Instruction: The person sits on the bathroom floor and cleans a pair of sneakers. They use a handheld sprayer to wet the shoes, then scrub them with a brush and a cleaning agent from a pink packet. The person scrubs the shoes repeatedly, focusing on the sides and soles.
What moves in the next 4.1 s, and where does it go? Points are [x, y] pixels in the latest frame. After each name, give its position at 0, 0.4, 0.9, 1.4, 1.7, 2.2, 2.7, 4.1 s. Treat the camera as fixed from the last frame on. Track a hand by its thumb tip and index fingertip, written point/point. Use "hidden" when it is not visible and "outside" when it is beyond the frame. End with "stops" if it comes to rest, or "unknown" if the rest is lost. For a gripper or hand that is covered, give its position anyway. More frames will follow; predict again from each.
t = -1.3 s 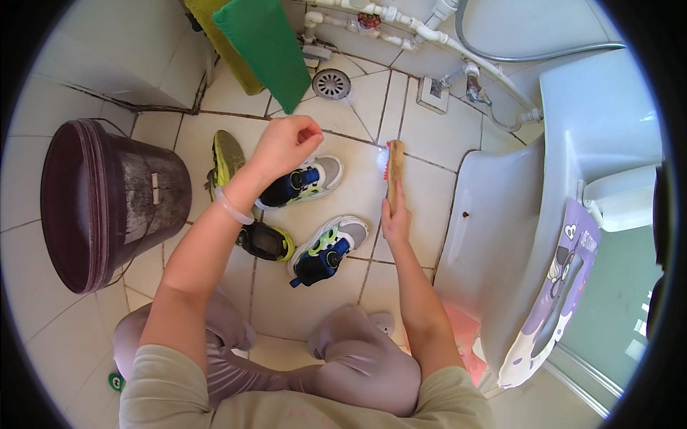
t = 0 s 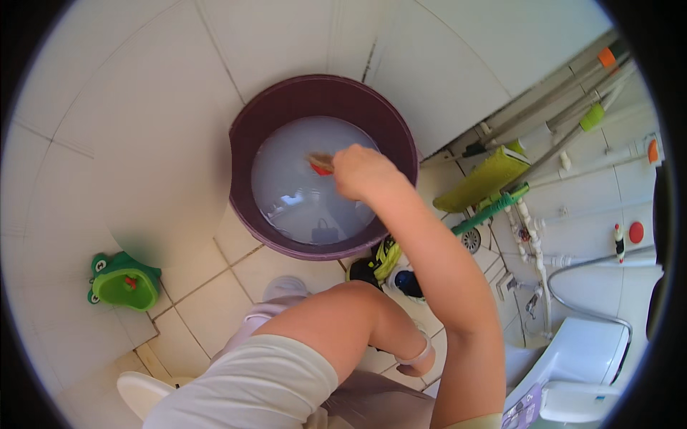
wooden scrub brush with red bristles: [325, 163] [485, 178] [471, 308] [453, 317] [449, 289] [430, 287] [453, 278] [444, 289]
white, gray and blue sneaker: [408, 284] [408, 284] [412, 279] [409, 277] [414, 274] [417, 273] [425, 273] [413, 276]
left hand: [402, 364]/[403, 364] [398, 356]/[397, 354] [433, 267]/[420, 273] [430, 260]/[426, 277] [425, 256]/[429, 269] [420, 260]/[429, 266] [426, 268]/[433, 271] [431, 297]/[431, 289]
right hand: [350, 177]/[346, 173] [489, 222]/[498, 183] [461, 323]/[471, 314] [442, 335]/[454, 325] [438, 312]/[451, 299] [424, 308]/[437, 292] [436, 293]/[455, 281] [436, 313]/[446, 296]

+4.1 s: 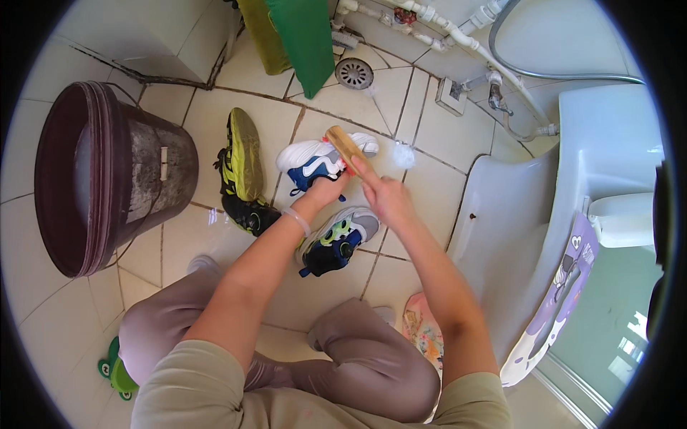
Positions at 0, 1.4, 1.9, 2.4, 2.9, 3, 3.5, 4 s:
wooden scrub brush with red bristles: [351, 153] [355, 138] [338, 147] [361, 134] [374, 123] [372, 126] [328, 155] [356, 119]
white, gray and blue sneaker: [324, 160] [327, 160] [326, 147] [333, 149] [346, 152] [342, 138] [339, 132] [345, 133]
left hand: [350, 171]/[349, 161] [323, 133]/[358, 141] [312, 127]/[345, 132] [318, 130]/[342, 132] [343, 157]/[332, 152] [336, 135]/[335, 134] [308, 122]/[329, 124] [322, 129]/[335, 133]
right hand: [366, 187]/[358, 159] [363, 167]/[361, 141] [350, 177]/[349, 151] [361, 163]/[363, 138] [370, 151]/[379, 128] [366, 160]/[377, 135] [332, 195]/[333, 166] [356, 156]/[361, 128]

